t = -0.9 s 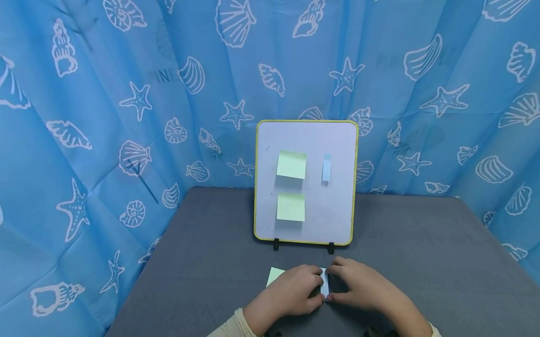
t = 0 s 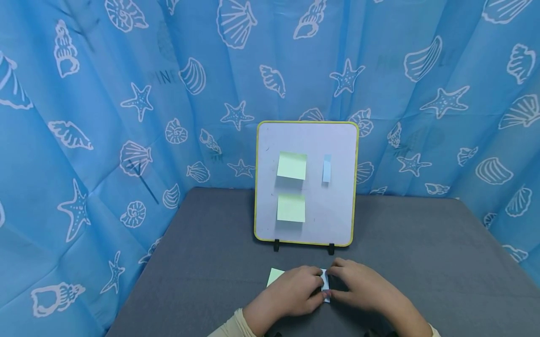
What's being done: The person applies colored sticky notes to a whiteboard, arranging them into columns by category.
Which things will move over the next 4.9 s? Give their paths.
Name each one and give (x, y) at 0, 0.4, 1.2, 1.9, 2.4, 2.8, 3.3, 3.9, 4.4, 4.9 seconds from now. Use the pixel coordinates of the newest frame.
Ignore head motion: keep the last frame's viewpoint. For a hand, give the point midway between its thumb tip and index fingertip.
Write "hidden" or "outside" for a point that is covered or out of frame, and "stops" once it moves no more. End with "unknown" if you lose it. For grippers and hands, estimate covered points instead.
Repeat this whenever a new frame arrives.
narrow light blue sticky note: (326, 285) (326, 284) (325, 285) (327, 277) (327, 277) (327, 277) (327, 277) (327, 275) stops
left hand: (331, 293) (331, 293) (327, 282) (334, 304) (334, 308) (330, 304) (329, 302) (330, 302) stops
right hand: (329, 288) (330, 288) (332, 281) (334, 277) (335, 276) (335, 276) (335, 276) (337, 273) stops

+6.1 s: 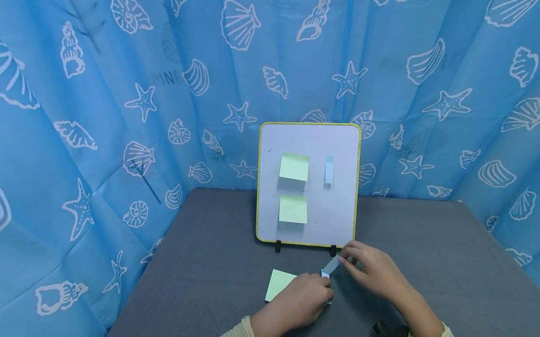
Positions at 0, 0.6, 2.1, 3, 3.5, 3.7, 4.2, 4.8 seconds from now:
narrow light blue sticky note: (332, 265) (335, 255) (331, 213) (330, 200) (331, 201) (329, 202) (327, 204) (327, 208)
left hand: (332, 302) (333, 303) (336, 305) (331, 249) (322, 212) (322, 209) (324, 211) (326, 212)
right hand: (345, 262) (349, 256) (345, 218) (342, 205) (343, 206) (341, 207) (337, 211) (335, 220)

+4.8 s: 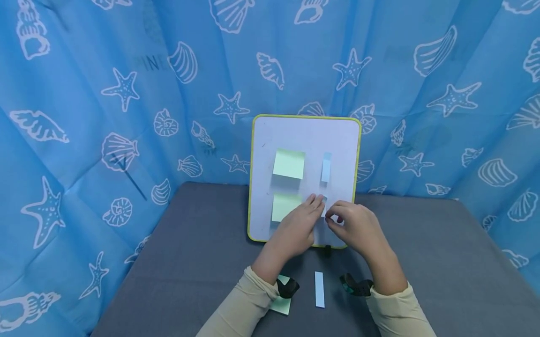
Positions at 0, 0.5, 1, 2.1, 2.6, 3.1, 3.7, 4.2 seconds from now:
right hand: (332, 221) (335, 214) (334, 209) stops

